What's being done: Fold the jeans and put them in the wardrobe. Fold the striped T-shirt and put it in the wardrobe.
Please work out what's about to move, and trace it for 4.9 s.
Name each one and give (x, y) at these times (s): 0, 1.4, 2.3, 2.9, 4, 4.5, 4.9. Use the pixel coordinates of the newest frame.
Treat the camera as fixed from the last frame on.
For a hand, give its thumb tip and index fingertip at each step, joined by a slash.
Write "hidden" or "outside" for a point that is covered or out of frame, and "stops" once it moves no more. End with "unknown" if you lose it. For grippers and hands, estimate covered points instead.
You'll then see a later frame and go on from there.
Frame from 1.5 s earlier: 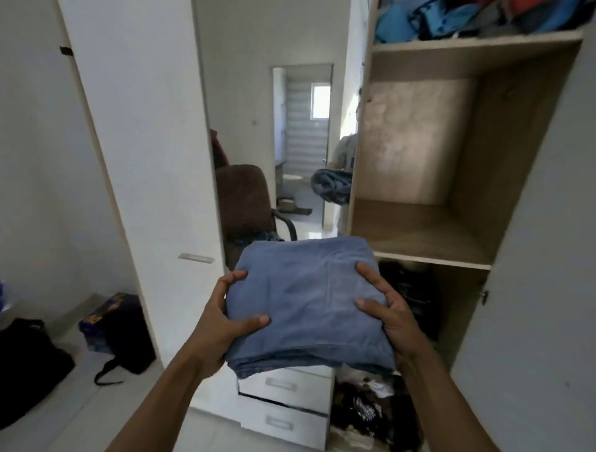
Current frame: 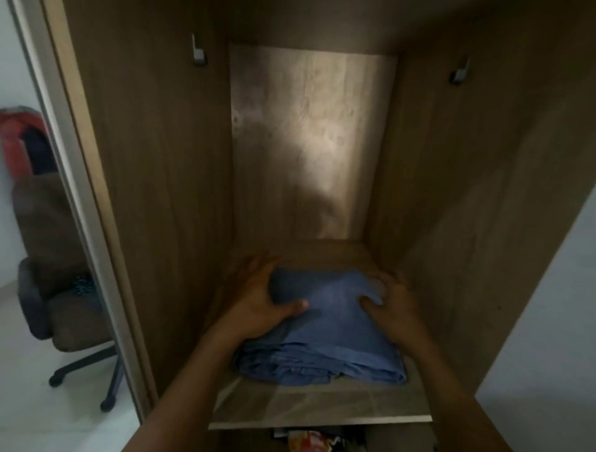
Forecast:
folded blue jeans: (321, 326) (305, 237) (308, 239) (295, 321) hidden hidden hidden
left hand: (312, 300)/(284, 255) (308, 251)/(286, 231) (291, 281)/(267, 252) outside unknown
right hand: (359, 292)/(362, 272) (309, 241)/(320, 232) (315, 262)/(318, 255) outside unknown

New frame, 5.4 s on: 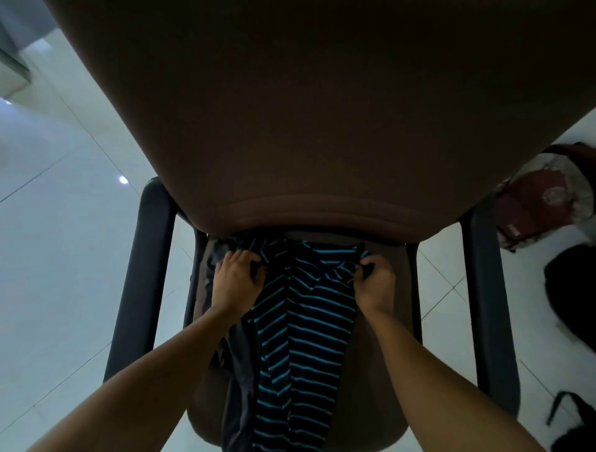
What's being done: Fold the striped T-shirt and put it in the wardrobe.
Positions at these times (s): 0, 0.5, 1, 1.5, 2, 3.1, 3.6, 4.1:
black T-shirt with blue stripes: (300, 336) (301, 339) (300, 342) (300, 347) outside hidden hidden hidden
left hand: (263, 267)/(258, 257) (263, 267)/(263, 256) (256, 257)/(262, 261) (254, 249)/(265, 230) unknown
right hand: (359, 267)/(361, 262) (357, 262)/(356, 254) (359, 261)/(345, 258) (387, 276)/(373, 262) unknown

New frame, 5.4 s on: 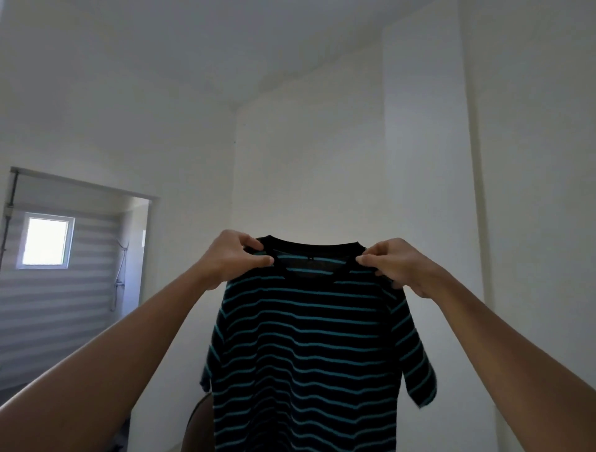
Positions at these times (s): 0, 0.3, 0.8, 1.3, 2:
black T-shirt with blue stripes: (309, 359) (304, 339) (313, 327) (310, 333) (303, 415)
left hand: (275, 261)/(264, 250) (275, 227)/(256, 217) (268, 229)/(253, 210) (276, 233)/(275, 214) (265, 324)/(271, 310)
right hand: (357, 257)/(359, 263) (356, 235)/(364, 231) (352, 226)/(367, 212) (344, 238)/(342, 221) (327, 320)/(322, 309)

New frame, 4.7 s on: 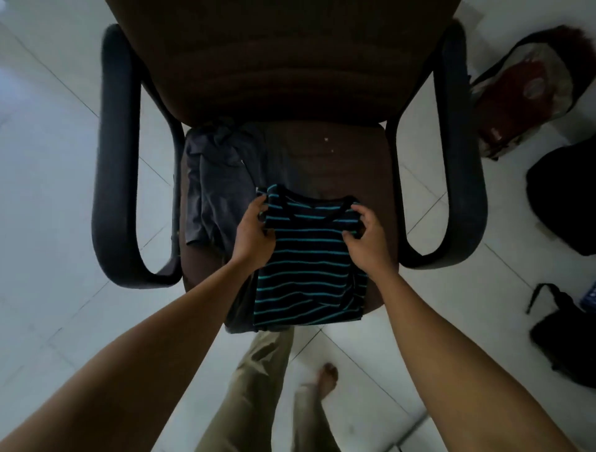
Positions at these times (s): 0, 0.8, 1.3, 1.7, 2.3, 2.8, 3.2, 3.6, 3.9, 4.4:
black T-shirt with blue stripes: (309, 261) (310, 257) (310, 255) (311, 260) (315, 277) (316, 271) (315, 265) (316, 265) (313, 264) (313, 270)
left hand: (270, 228)/(266, 199) (282, 217)/(274, 215) (282, 258)/(269, 250) (265, 306)/(265, 298) (273, 340)/(269, 330) (286, 241)/(273, 237) (268, 249)/(273, 237) (275, 251)/(278, 241) (269, 252)/(262, 233) (268, 317)/(269, 299)
right hand: (343, 232)/(350, 207) (354, 218)/(353, 221) (339, 272)/(346, 268) (343, 300)/(344, 295) (344, 316)/(353, 313) (341, 239)/(345, 241) (349, 222)/(347, 217) (350, 227)/(356, 218) (345, 228)/(355, 226) (360, 302)/(367, 308)

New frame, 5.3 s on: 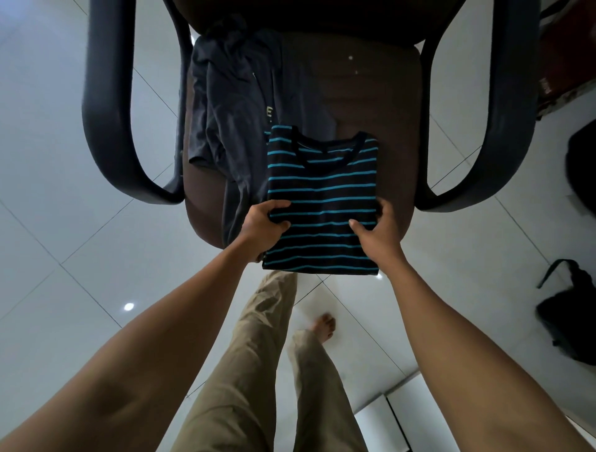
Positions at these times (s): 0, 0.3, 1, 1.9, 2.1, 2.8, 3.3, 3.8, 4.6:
black T-shirt with blue stripes: (321, 205) (324, 211) outside hidden hidden hidden outside hidden hidden
left hand: (289, 222)/(290, 202) (292, 219)/(290, 203) (408, 432)/(427, 344) unknown
right hand: (349, 220)/(371, 200) (352, 222)/(379, 184) outside unknown

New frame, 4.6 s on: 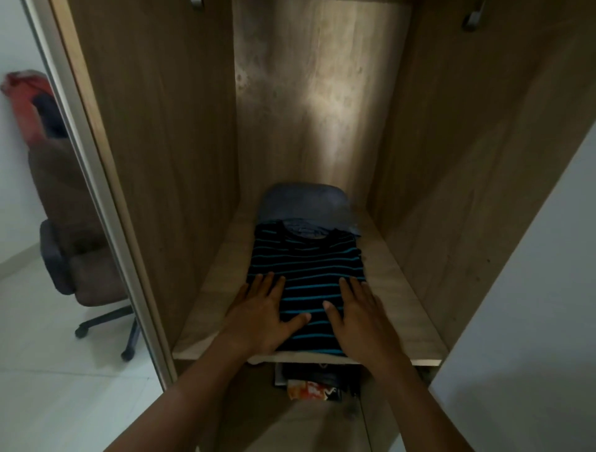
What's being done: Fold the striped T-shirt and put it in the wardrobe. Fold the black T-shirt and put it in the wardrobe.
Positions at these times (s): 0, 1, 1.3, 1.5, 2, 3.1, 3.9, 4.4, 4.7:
black T-shirt with blue stripes: (307, 289) (273, 357) hidden hidden hidden hidden hidden hidden hidden
left hand: (309, 312)/(283, 271) outside unknown
right hand: (328, 301)/(345, 275) outside unknown

